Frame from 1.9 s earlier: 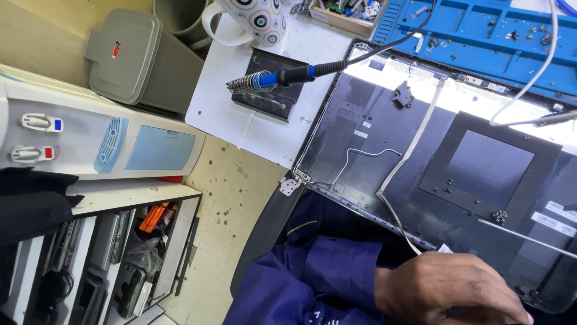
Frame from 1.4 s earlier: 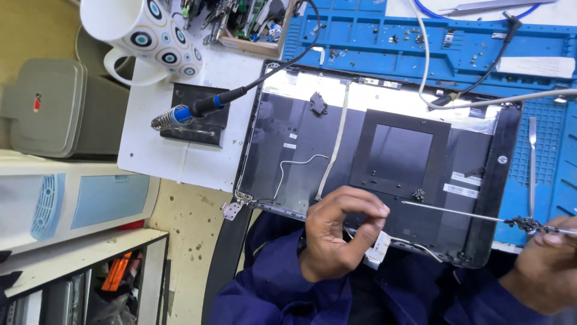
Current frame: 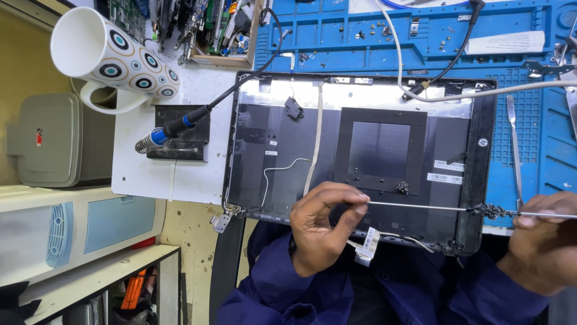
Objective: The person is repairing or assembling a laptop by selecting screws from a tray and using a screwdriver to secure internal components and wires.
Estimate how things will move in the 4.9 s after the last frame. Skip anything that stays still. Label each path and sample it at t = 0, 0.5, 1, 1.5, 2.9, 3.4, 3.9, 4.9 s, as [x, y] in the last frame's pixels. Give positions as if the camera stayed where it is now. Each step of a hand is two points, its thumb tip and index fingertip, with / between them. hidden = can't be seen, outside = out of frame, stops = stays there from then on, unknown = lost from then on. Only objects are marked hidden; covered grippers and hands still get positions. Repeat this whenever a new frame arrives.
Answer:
long screwdriver with red handle: [487, 210] [493, 214] [490, 216] [487, 220] [475, 233] [488, 216] [501, 200] [417, 228]
bunch of small black screws: [489, 211] [491, 215] [488, 215] [483, 223] [473, 236] [485, 218] [497, 201] [420, 234]
left hand: [365, 204]/[361, 201] [368, 204]/[362, 202] [360, 201]/[360, 204] [351, 199]/[353, 203] [349, 204]/[347, 203] [349, 181]/[356, 179] [349, 177]/[345, 178] [411, 265]/[408, 203]
right hand: outside/[547, 216] outside/[573, 217] outside/[564, 224] outside/[569, 221] [539, 253]/[556, 240] unknown

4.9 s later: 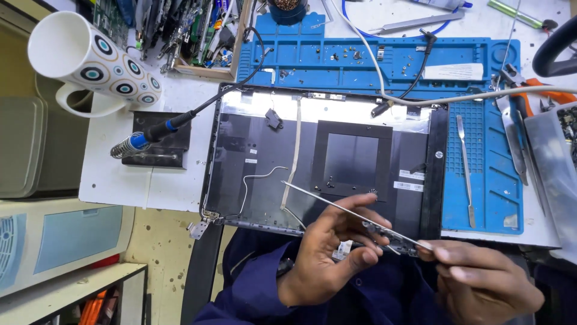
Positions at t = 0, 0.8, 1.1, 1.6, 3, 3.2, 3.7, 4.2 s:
long screwdriver with red handle: [383, 228] [374, 223] [373, 216] [378, 205] [366, 216] [365, 214] [359, 224] [388, 216]
bunch of small black screws: [386, 234] [377, 227] [373, 218] hidden hidden hidden hidden hidden
left hand: [377, 255]/[374, 203] [382, 226]/[386, 227] [370, 213]/[382, 218] [338, 203]/[362, 205] [362, 209]/[378, 215] [361, 207]/[370, 213] [341, 213]/[367, 222] [277, 174]/[283, 172]
right hand: [440, 265]/[451, 268] [402, 231]/[405, 230] [400, 228]/[402, 223] [404, 220]/[403, 217] [394, 234]/[392, 226] [393, 233]/[390, 225] [393, 244]/[390, 234] [418, 243]/[419, 229]

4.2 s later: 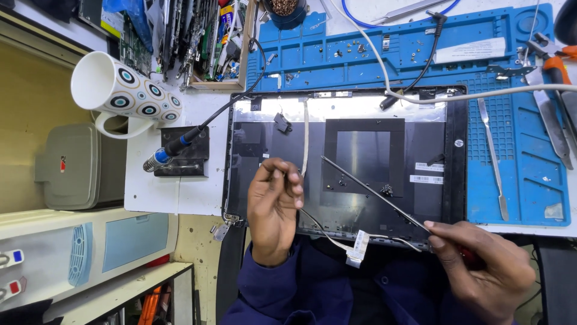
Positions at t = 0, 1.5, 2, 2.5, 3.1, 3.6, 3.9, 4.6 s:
long screwdriver with red handle: [398, 209] [367, 199] [367, 215] [370, 200] [368, 201] [372, 202] [369, 202] [373, 194]
left hand: [282, 174]/[287, 171] [379, 209]/[388, 214] [377, 224]/[384, 228] [382, 218]/[380, 222] [379, 216]/[371, 230] [378, 218]/[373, 231] [376, 218]/[366, 231] [377, 209]/[383, 218]
right hand: [431, 236]/[432, 222] [404, 229]/[401, 219] [405, 241]/[399, 228] [400, 227]/[395, 216] [396, 230]/[389, 212] [395, 230]/[393, 216] [392, 231]/[391, 218] [397, 228]/[395, 217]

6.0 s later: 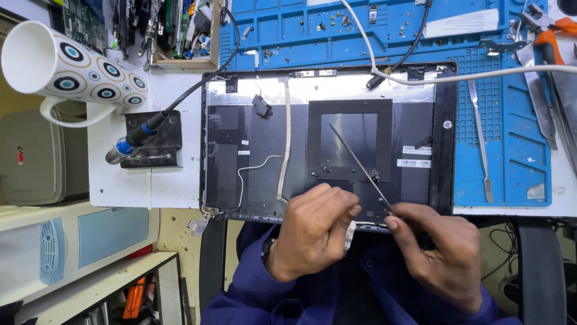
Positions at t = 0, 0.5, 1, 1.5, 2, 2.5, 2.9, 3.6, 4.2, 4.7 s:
long screwdriver with red handle: [376, 187] [367, 181] [363, 188] [361, 189] [366, 188] [372, 187] [381, 186] [398, 180] [394, 182] [420, 177]
left hand: [357, 206]/[356, 212] [352, 198]/[365, 203] [379, 215]/[382, 214] [372, 212]/[375, 220] [374, 219]/[375, 226] [373, 221]/[372, 232] [375, 229]/[372, 243] [356, 214]/[367, 229] [389, 230]/[389, 225] [367, 223]/[369, 233]
right hand: [388, 222]/[388, 218] [390, 215]/[387, 214] [386, 218]/[383, 221] [384, 221]/[381, 226] [388, 222]/[392, 219] [385, 223]/[380, 209] [387, 218]/[381, 206] [399, 211]/[384, 210] [396, 212]/[382, 210] [419, 202]/[402, 203]

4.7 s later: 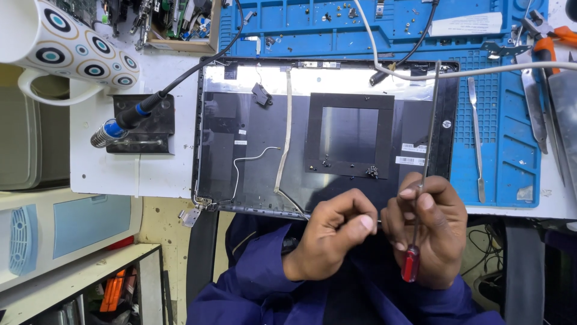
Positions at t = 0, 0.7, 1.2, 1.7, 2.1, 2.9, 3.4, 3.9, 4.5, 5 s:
long screwdriver with red handle: [425, 173] [485, 171] [476, 163] [468, 164] stops
left hand: [369, 218]/[369, 228] [258, 179]/[272, 249] [420, 219]/[343, 245] [320, 123]/[288, 142] [326, 133]/[312, 153] [320, 144]/[323, 141] [319, 146]/[317, 101] [328, 154]/[320, 154] [319, 310]/[316, 271] [334, 196]/[331, 187]
right hand: [422, 197]/[405, 198] [481, 198]/[473, 196] [474, 175]/[467, 179] [466, 181]/[461, 181] [467, 182]/[461, 180] [466, 183]/[462, 181] stops

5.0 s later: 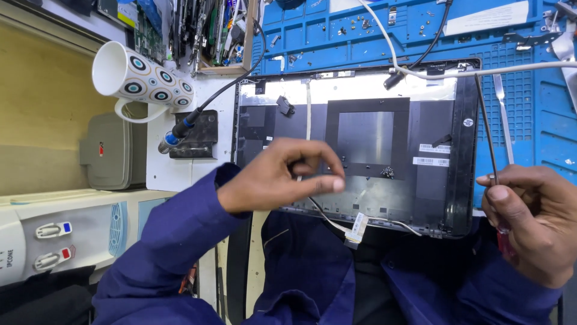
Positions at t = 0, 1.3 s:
left hand: [334, 187]/[336, 180] [292, 67]/[283, 70]

